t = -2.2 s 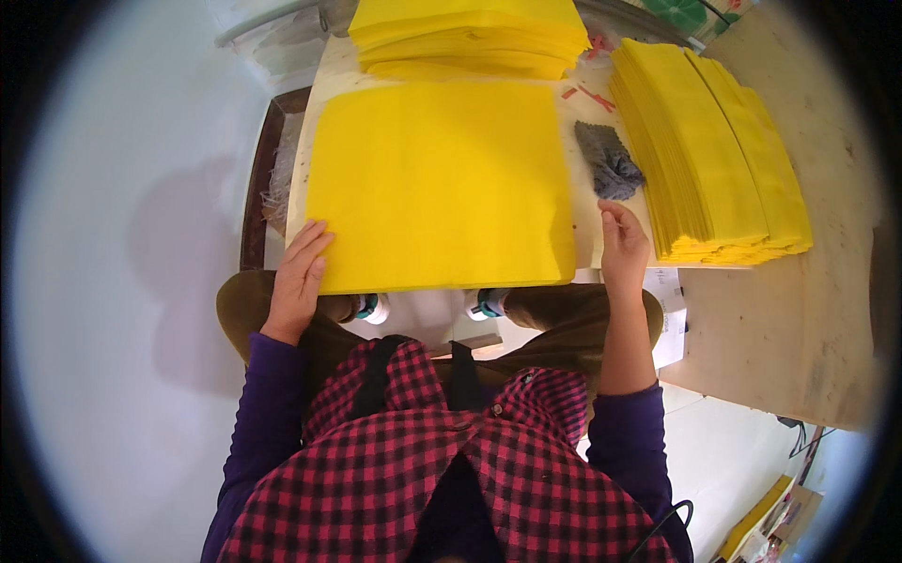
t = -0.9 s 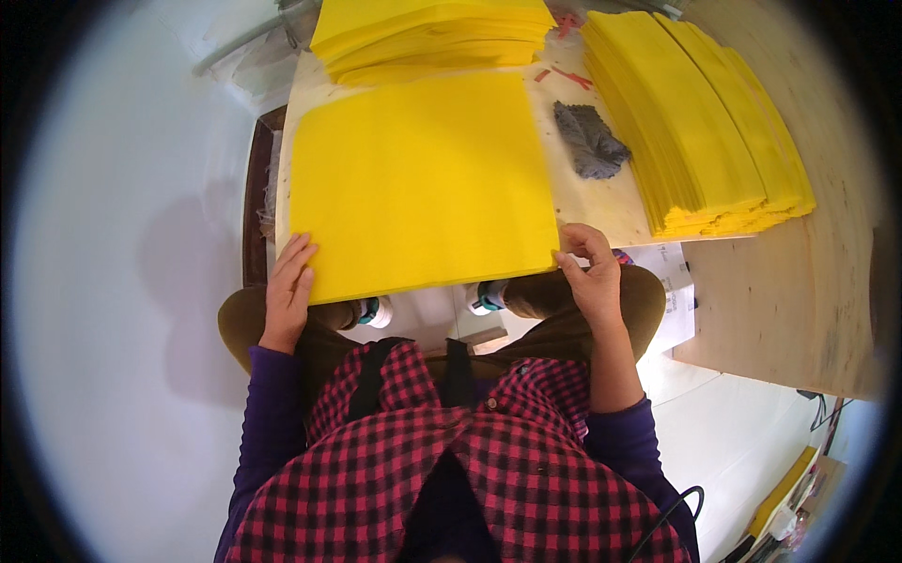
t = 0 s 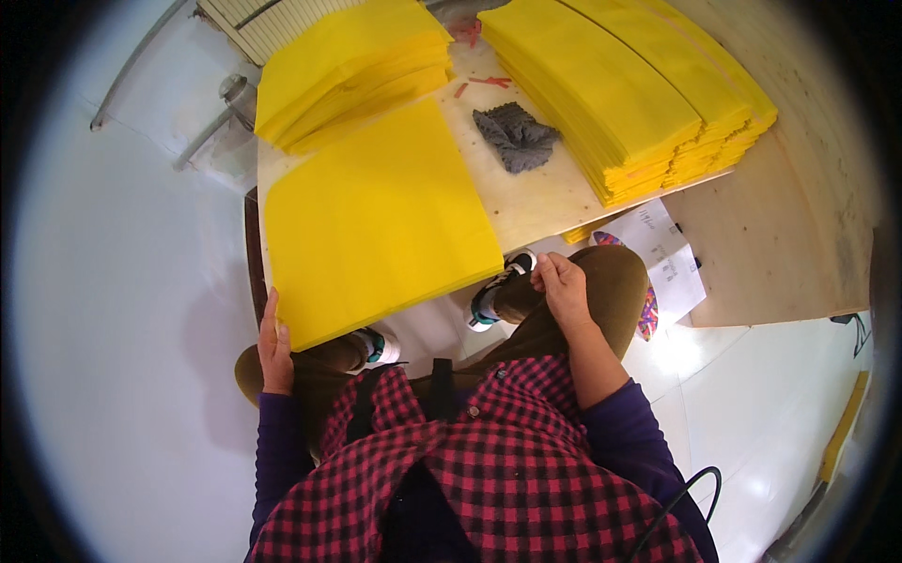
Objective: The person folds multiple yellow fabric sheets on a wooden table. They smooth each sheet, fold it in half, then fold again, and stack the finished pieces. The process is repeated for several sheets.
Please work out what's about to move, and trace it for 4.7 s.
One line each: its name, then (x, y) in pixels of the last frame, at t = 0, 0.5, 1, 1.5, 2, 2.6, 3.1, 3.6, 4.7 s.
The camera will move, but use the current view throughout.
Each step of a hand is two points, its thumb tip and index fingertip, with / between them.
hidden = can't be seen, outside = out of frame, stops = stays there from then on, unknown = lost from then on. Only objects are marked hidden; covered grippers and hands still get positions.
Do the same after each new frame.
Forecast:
left hand: (283, 324)/(273, 293) (295, 332)/(284, 295) (322, 324)/(319, 281) (390, 298)/(394, 263) (453, 252)/(460, 217) (463, 261)/(465, 225) (462, 265)/(468, 225) (462, 265)/(467, 226) (464, 272)/(465, 225)
right hand: (539, 254)/(535, 276) (528, 261)/(524, 266) (494, 290)/(493, 299) (488, 316)/(486, 314) (499, 319)/(500, 318) (523, 282)/(517, 293) (538, 190)/(539, 176) (527, 164)/(525, 162) (498, 258)/(501, 242)

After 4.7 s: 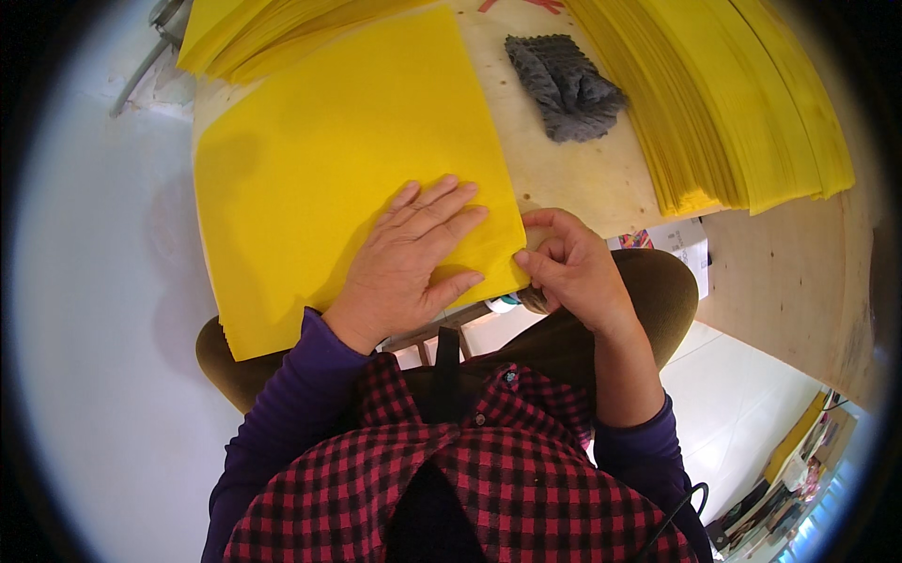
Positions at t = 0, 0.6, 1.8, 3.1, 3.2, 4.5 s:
right hand: (517, 256)/(521, 228) (520, 254)/(526, 218) (519, 267)/(528, 222) (515, 233)/(514, 223) (513, 230)/(512, 221) (521, 236)/(519, 219)

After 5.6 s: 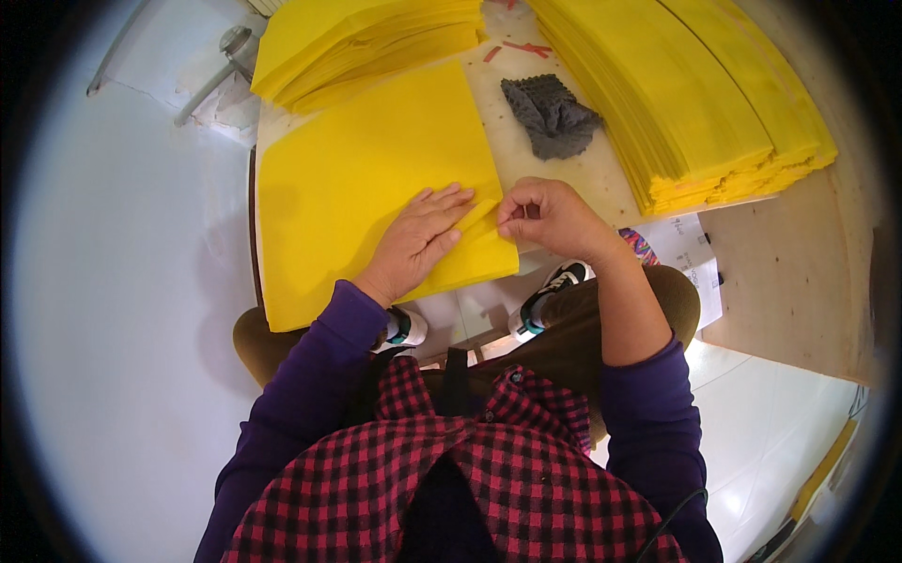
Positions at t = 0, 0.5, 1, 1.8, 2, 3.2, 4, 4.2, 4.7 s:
left hand: (460, 236)/(469, 206) (458, 235)/(469, 205) (457, 233)/(467, 207) (466, 261)/(475, 206) (464, 259)/(473, 205) (464, 253)/(475, 208) (458, 235)/(470, 208) (456, 232)/(467, 213) (457, 232)/(459, 228)
right hand: (502, 230)/(505, 224) (510, 230)/(511, 217) (509, 237)/(508, 230) (493, 221)/(497, 221) (493, 220)/(497, 221) (495, 220)/(497, 226) (510, 197)/(508, 199) (547, 158)/(552, 154) (547, 142)/(553, 141)

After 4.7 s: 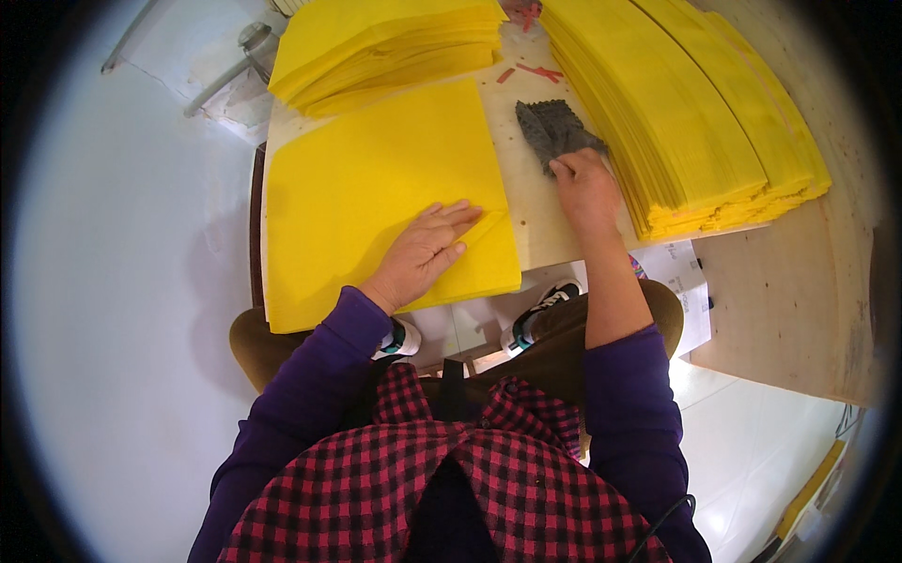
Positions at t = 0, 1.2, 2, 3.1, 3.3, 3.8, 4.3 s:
left hand: (463, 246)/(464, 243) (465, 246)/(472, 233) (467, 248)/(477, 221) (472, 274)/(479, 221) (474, 284)/(481, 217) (464, 275)/(480, 219) (466, 272)/(480, 219)
right hand: (553, 165)/(559, 164) (514, 265)/(514, 251) (504, 250)/(509, 248) (496, 242)/(503, 242) (495, 240)/(502, 240) (500, 240)/(504, 236) (507, 240)/(505, 232)

